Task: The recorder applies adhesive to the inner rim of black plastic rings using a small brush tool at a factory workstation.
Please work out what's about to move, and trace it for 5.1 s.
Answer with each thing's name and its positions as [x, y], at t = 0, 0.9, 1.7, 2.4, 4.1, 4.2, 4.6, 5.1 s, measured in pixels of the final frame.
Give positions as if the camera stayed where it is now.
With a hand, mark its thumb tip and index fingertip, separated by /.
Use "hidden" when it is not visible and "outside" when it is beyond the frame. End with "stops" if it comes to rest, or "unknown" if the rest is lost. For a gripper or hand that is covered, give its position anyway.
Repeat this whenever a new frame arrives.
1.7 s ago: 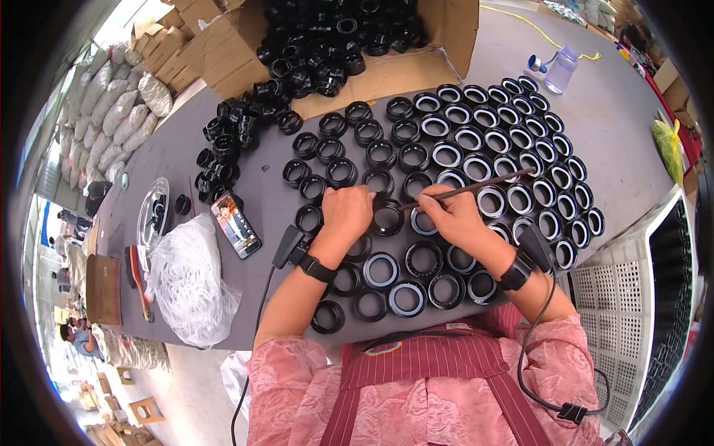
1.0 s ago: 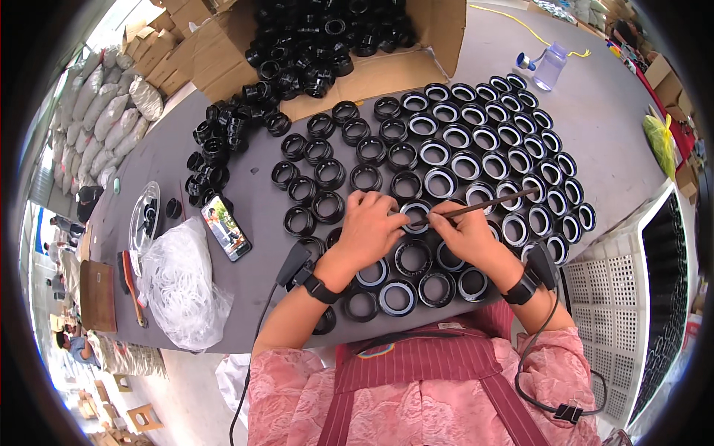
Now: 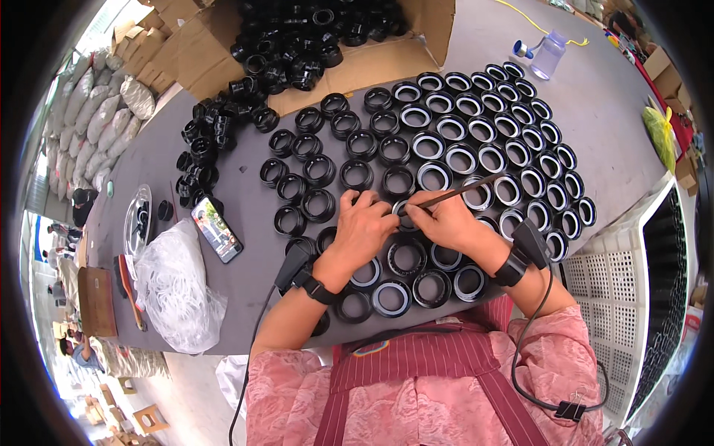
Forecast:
long thin brown stick tool: [455, 192] [477, 203] [460, 187] [439, 241] [495, 259] [495, 261] [478, 296] [509, 321]
black plastic ring: [364, 271] [364, 271] [369, 262] [371, 262] stops
left hand: [393, 231]/[395, 222] [358, 256]/[359, 245] [362, 282]/[362, 273] [368, 286]/[362, 274] [357, 250]/[351, 243] [366, 264]/[359, 255] [386, 321]/[383, 305] [367, 327]/[359, 308]
right hand: [412, 208]/[411, 206] [413, 226]/[412, 227] [428, 209]/[433, 210] [385, 267]/[385, 265] [440, 257]/[437, 255] [441, 261]/[439, 258] [429, 303]/[426, 302] [450, 322]/[446, 322]

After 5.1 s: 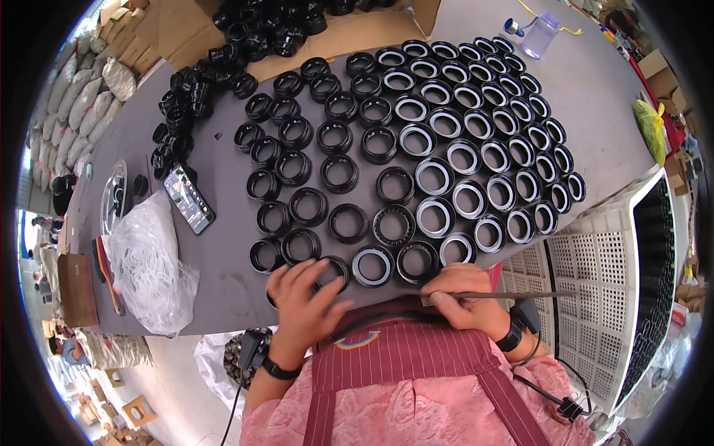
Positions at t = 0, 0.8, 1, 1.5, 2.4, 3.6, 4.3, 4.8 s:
long thin brown stick tool: [496, 295] [493, 263] [499, 274] [511, 267] [441, 212] [362, 210] [451, 212] [449, 199]
white gasket ring: hidden hidden hidden hidden [417, 300] hidden [386, 231] [386, 231]
left hand: [341, 303]/[332, 282] [160, 304]/[156, 300] [155, 269]/[150, 267] [151, 279]/[153, 277] [398, 310]/[402, 306] [339, 314]/[340, 310] [159, 266]/[155, 265] [140, 270]/[141, 268]
right hand: [432, 297]/[428, 296] [459, 259]/[452, 254] [454, 266]/[448, 261] [469, 267]/[460, 268] [430, 278]/[428, 278] [403, 219]/[408, 208] [444, 222]/[454, 230] [447, 232]/[458, 241]

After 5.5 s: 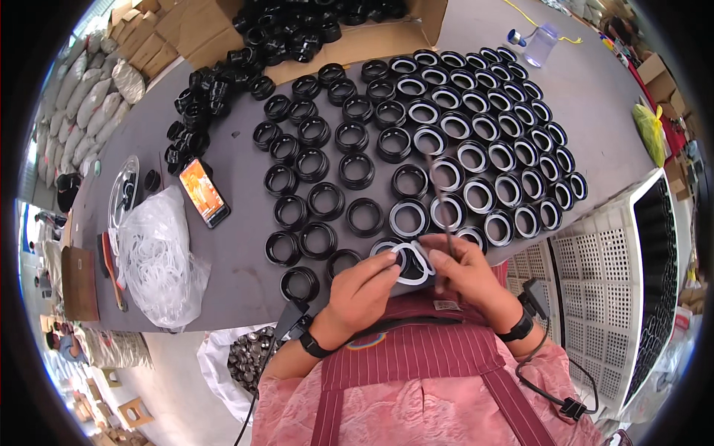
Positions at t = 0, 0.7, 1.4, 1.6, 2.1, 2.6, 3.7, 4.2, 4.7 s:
long thin brown stick tool: [443, 217] [446, 236] [467, 225] [472, 222] [471, 221] [453, 221] [419, 240] [409, 249] [526, 223]
white gasket ring: [415, 261] [411, 246] [401, 269] [430, 263] [435, 248] [428, 245] [431, 251] stops
white gasket ring: [408, 265] [297, 313] [293, 257] [198, 235] hidden hidden hidden hidden hidden
left hand: [392, 277]/[397, 267] [283, 297]/[290, 296] [280, 261]/[284, 247] [187, 239]/[182, 225] [278, 252]/[273, 238] [381, 276]/[382, 267] [414, 273]/[421, 263] [422, 278]/[417, 270] [409, 269]/[408, 255]
right hand: [430, 251]/[419, 247] [412, 248]/[411, 246] [416, 269]/[412, 257] [444, 255]/[438, 245] [450, 235]/[452, 234] [445, 236]/[447, 238] [450, 257]/[442, 248] [450, 260]/[439, 253] [508, 214]/[480, 221]

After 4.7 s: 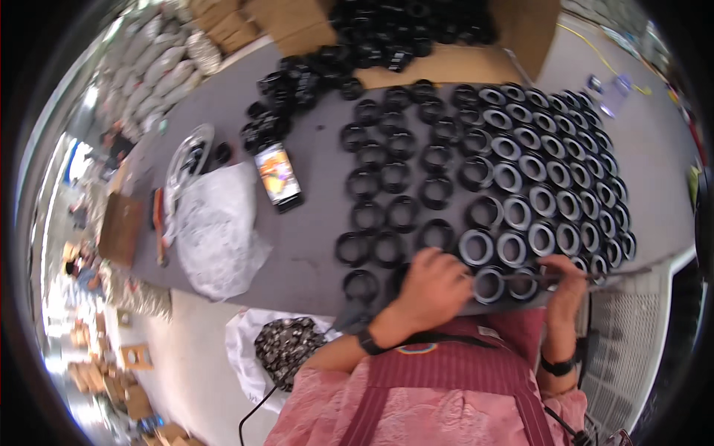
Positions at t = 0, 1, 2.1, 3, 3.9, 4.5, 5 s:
long thin brown stick tool: [580, 275] [537, 264] [551, 258] [556, 272] [519, 293] [530, 292] [569, 309]
black plastic ring: [488, 284] [488, 284] [488, 284] [488, 284] [455, 279] [450, 279] [448, 272]
left hand: [467, 295]/[470, 282] [454, 259]/[456, 254] [456, 257]/[458, 251] [462, 229]/[459, 223] [437, 301]/[438, 293] [437, 296]/[435, 291] [442, 278]/[444, 268]
right hand: [567, 264]/[541, 264] [488, 258]/[486, 257] [509, 241]/[505, 240] [504, 255]/[501, 255] [468, 296]/[467, 294] [472, 281]/[466, 281] [518, 288]/[511, 286]

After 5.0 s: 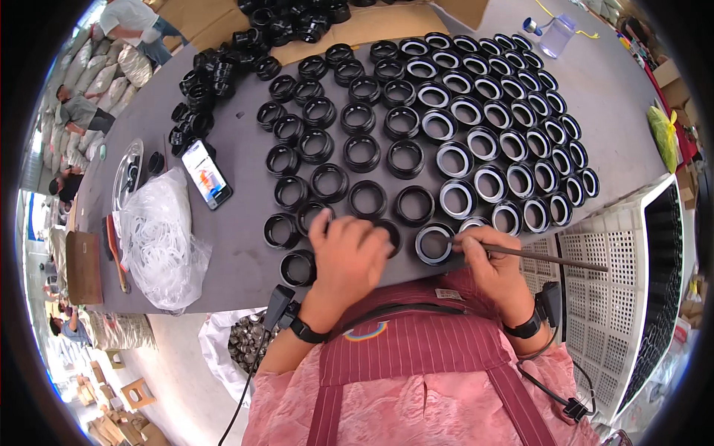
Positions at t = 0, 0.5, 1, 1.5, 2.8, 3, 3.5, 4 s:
long thin brown stick tool: [530, 255] [509, 260] [498, 268] [537, 263] [541, 262] [525, 270] [546, 247] [543, 209]
left hand: [380, 245]/[379, 234] [413, 265]/[417, 256] [414, 264]/[417, 257] [414, 236]/[410, 229] [451, 259]/[455, 249] stops
right hand: [465, 241]/[457, 240] [454, 259]/[453, 260] [448, 254]/[444, 250] [476, 256]/[472, 258] [495, 236]/[500, 237] [482, 243]/[484, 241] [493, 245]/[488, 248] [497, 231]/[501, 236]

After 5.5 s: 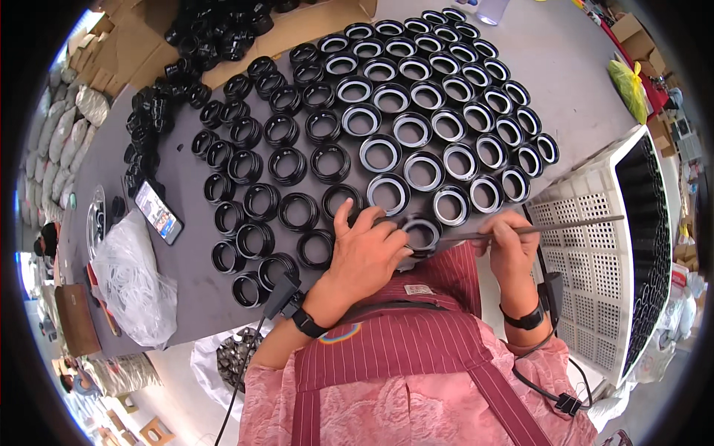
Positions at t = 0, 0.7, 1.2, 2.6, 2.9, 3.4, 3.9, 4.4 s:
long thin brown stick tool: [533, 229] [513, 213] [451, 180] [527, 216] [529, 228] [502, 224] [498, 224] [540, 208]
left hand: [404, 251]/[402, 240] [377, 222]/[375, 210] [381, 223]/[375, 214] [367, 194]/[378, 179] [393, 200]/[392, 184] [425, 237]/[423, 223] [430, 233]/[426, 225] [434, 229]/[430, 221]
right hand: [482, 225]/[470, 234] [435, 213]/[429, 216] [412, 191]/[417, 194] [483, 203]/[473, 207] [482, 214]/[474, 216] [458, 218]/[454, 220] [461, 200]/[464, 201] [509, 191]/[495, 198]

